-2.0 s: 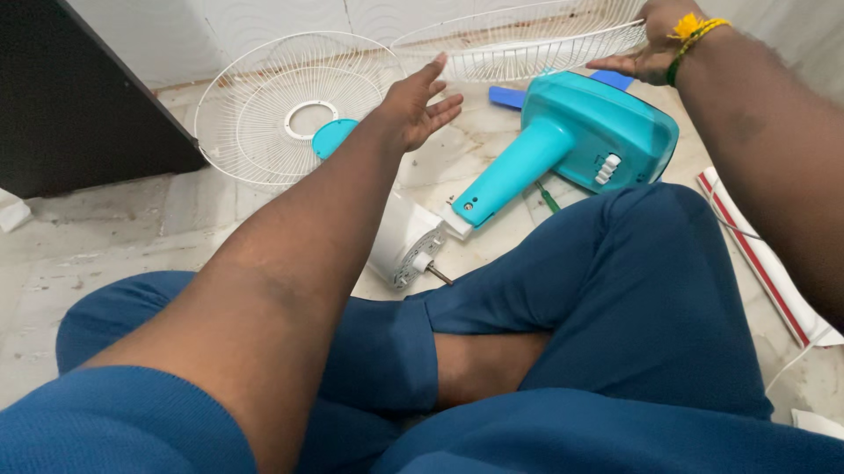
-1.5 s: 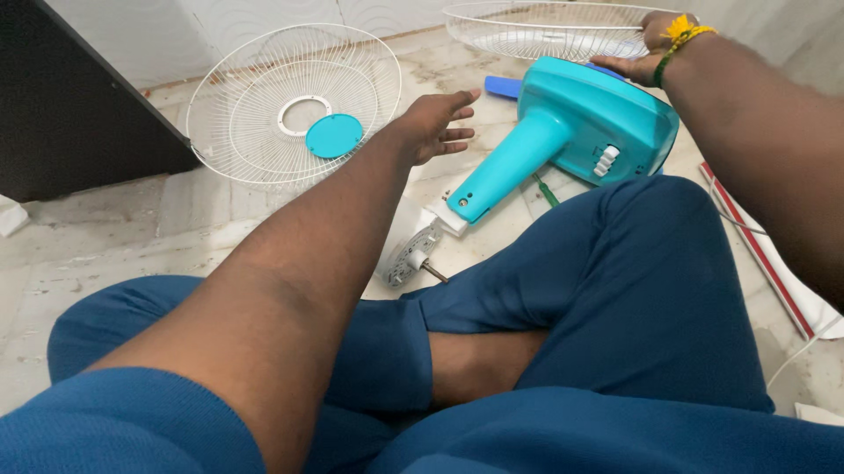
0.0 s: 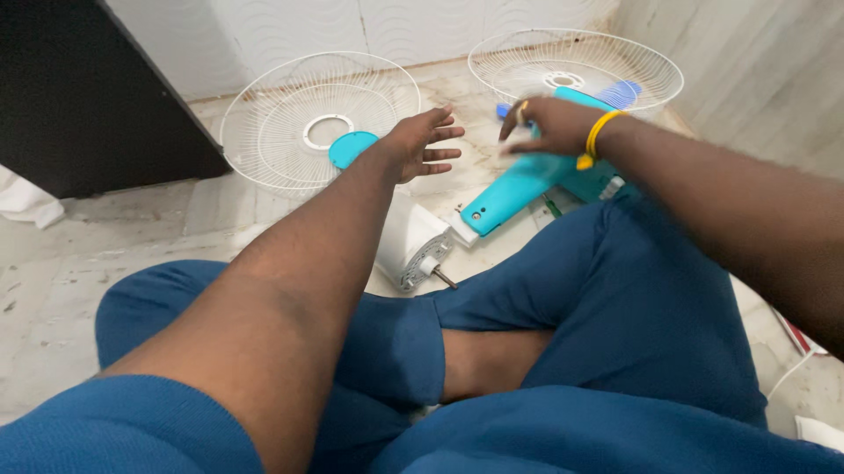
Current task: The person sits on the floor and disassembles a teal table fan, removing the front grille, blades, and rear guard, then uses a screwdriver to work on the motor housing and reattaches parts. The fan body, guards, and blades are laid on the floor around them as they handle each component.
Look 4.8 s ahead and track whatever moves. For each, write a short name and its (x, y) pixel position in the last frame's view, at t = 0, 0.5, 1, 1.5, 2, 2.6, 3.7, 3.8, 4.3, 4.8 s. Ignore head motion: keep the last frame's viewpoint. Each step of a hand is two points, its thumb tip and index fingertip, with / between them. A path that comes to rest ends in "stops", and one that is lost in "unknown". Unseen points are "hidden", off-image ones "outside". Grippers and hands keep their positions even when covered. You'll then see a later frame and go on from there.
teal table fan body with white motor: (527, 178) (510, 199) (492, 208) (475, 195) (461, 183) (456, 183) (447, 187) (440, 187) (411, 187) (405, 183)
left hand: (451, 109)/(454, 122) (350, 266)/(363, 236) (323, 338)/(360, 264) (289, 283)/(319, 250) (262, 236)/(278, 223) (253, 223)/(265, 217) (256, 226)/(256, 204) (254, 221)/(253, 201) (236, 216)/(235, 198) (244, 212)/(241, 194)
right hand: (509, 156)/(505, 143) (466, 277)/(414, 241) (448, 278)/(396, 259) (417, 258)/(372, 238) (377, 248)/(351, 218) (376, 241)/(355, 213) (370, 237)/(349, 203) (378, 238)/(365, 217) (412, 254)/(411, 232) (406, 248)/(390, 238)

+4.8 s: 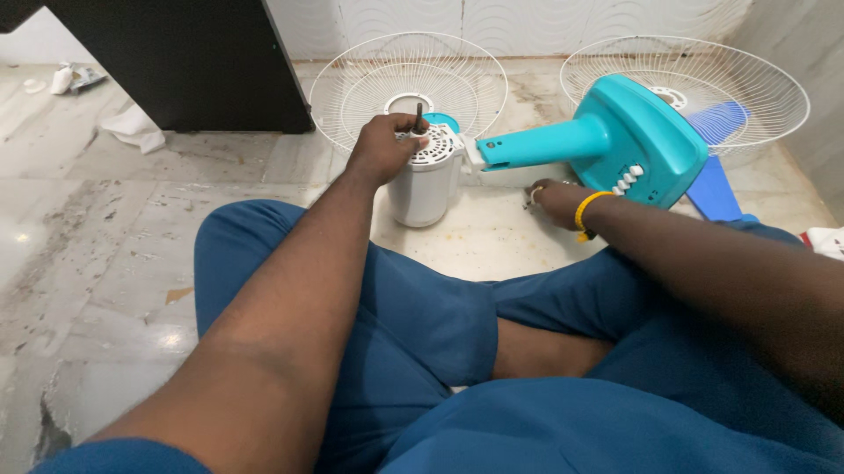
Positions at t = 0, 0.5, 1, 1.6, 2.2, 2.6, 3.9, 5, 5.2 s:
teal table fan body with white motor: (561, 144) (556, 139) (541, 133) (521, 127) (516, 120) (499, 119) (474, 131) (463, 161) (463, 161)
small dark screw: (524, 205) (513, 203) hidden hidden (752, 85) (695, 108) (705, 120) (397, 20) outside
left hand: (426, 142)/(424, 127) (423, 140)/(421, 126) (404, 134)/(404, 121) (384, 133)/(380, 119) (484, 112)/(495, 71) (425, 149)/(454, 109) (406, 170)/(419, 119) (401, 43)/(394, 23) (395, 13)/(395, 1)
right hand: (543, 206)/(525, 196) (522, 211)/(526, 211) (545, 228)/(542, 218) (567, 222)/(559, 216) (754, 83)/(762, 78) (699, 111)/(697, 106) (706, 131)/(695, 119) (417, 27)/(417, 27) (406, 4)/(404, 8)

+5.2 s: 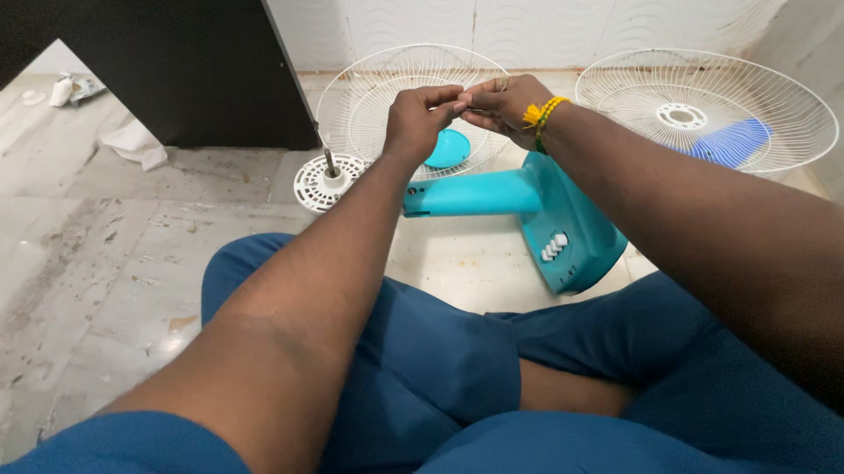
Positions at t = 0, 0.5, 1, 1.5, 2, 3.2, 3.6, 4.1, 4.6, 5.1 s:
teal table fan body with white motor: (481, 194) (481, 194) (481, 194) (481, 194) (481, 194) (494, 163) (464, 137) (454, 114) (455, 97) (450, 86)
small dark screw: (462, 101) (468, 78) hidden hidden hidden hidden hidden hidden hidden hidden
left hand: (463, 106)/(460, 92) (466, 77)/(465, 76) (450, 103)/(442, 100) (452, 110)/(442, 103) (471, 105)/(465, 106) (519, 162)/(507, 129) (486, 150)/(486, 103) (477, 128)/(478, 77) (471, 113)/(466, 58) (466, 105)/(455, 50)
right hand: (472, 96)/(469, 99) (484, 67)/(470, 75) (487, 86)/(478, 88) (562, 41)/(553, 40) (587, 96)/(579, 94) (628, 123)/(624, 117) (697, 132)/(702, 122) (626, 204)/(616, 202) (531, 251)/(553, 249) (564, 164)/(558, 159)

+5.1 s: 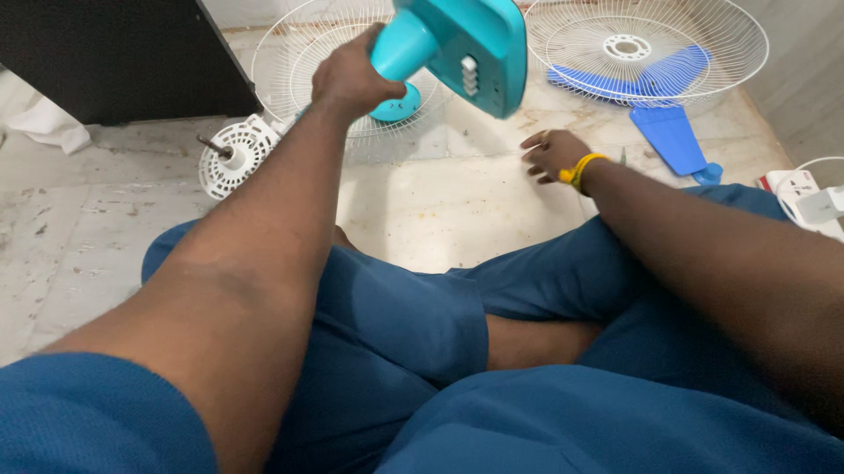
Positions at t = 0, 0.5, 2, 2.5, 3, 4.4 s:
teal table fan body with white motor: (392, 59) (427, 139) (404, 152) (453, 138) (486, 132) (480, 131)
left hand: (399, 95)/(376, 23) (425, 173)/(440, 112) (405, 187)/(410, 132) (451, 173)/(465, 116) (499, 166)/(502, 101) (445, 110)/(428, 89)
right hand: (526, 157)/(519, 149) (495, 140)/(484, 128) (498, 96)/(496, 90) (510, 53)/(506, 39) (499, 80)/(489, 70) (442, 84)/(440, 85)

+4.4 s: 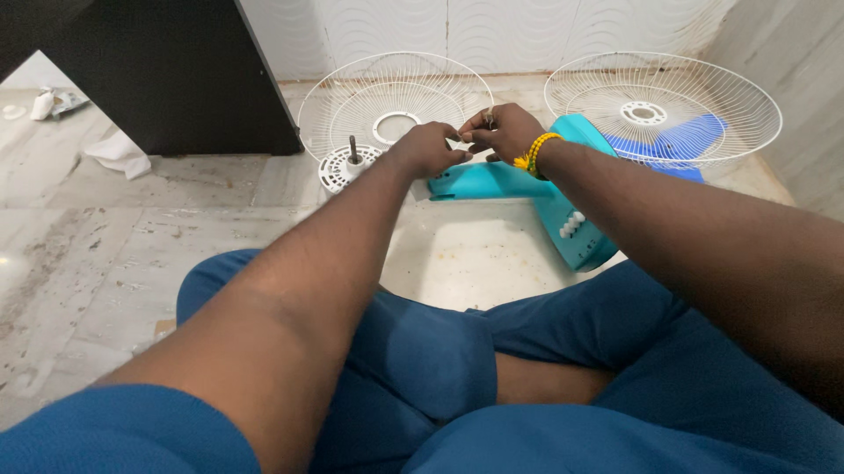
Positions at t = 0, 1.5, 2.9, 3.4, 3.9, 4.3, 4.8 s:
teal table fan body with white motor: (494, 182) (494, 182) (494, 182) (490, 180) (515, 177) (532, 169) (521, 154)
left hand: (468, 160)/(453, 140) (435, 118)/(433, 119) (451, 54)/(449, 62) (352, 115)/(329, 107) (393, 155)/(383, 157) (412, 166)/(397, 168) (417, 183)/(392, 167)
right hand: (468, 137)/(466, 138) (501, 106)/(491, 104) (515, 94)/(506, 92) (464, 202)/(456, 142) (458, 210)/(437, 164) (477, 211)/(453, 166) (480, 197)/(462, 170)

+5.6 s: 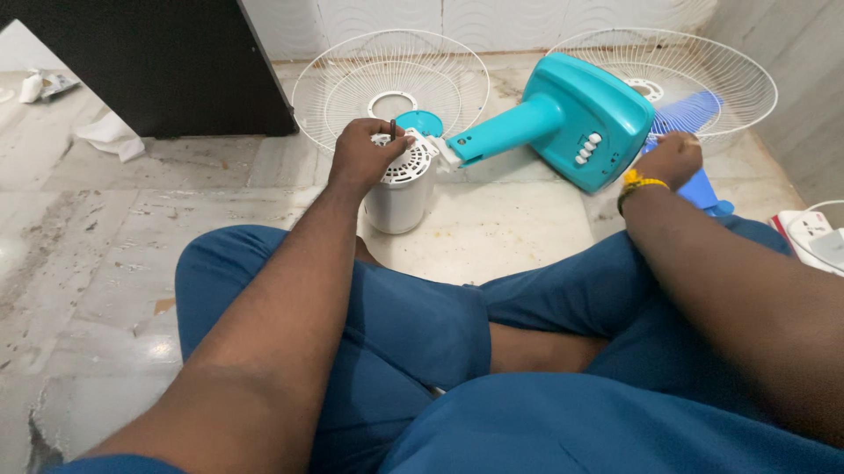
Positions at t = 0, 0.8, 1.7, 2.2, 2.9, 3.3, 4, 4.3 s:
teal table fan body with white motor: (517, 129) (512, 130) (516, 136) (548, 147) (552, 140) stops
green screwdriver: hidden hidden (507, 57) (516, 80) (465, 134) stops
left hand: (411, 143)/(400, 140) (400, 132)/(394, 141) (410, 162)/(395, 145) (432, 170)/(418, 154) (431, 198)/(434, 163) (430, 200)/(434, 160) stops
right hand: (683, 125)/(669, 125) (561, 195)/(551, 212) (493, 57)/(478, 62) (502, 79)/(501, 82) (460, 151)/(465, 105) (464, 150)/(460, 111) stops

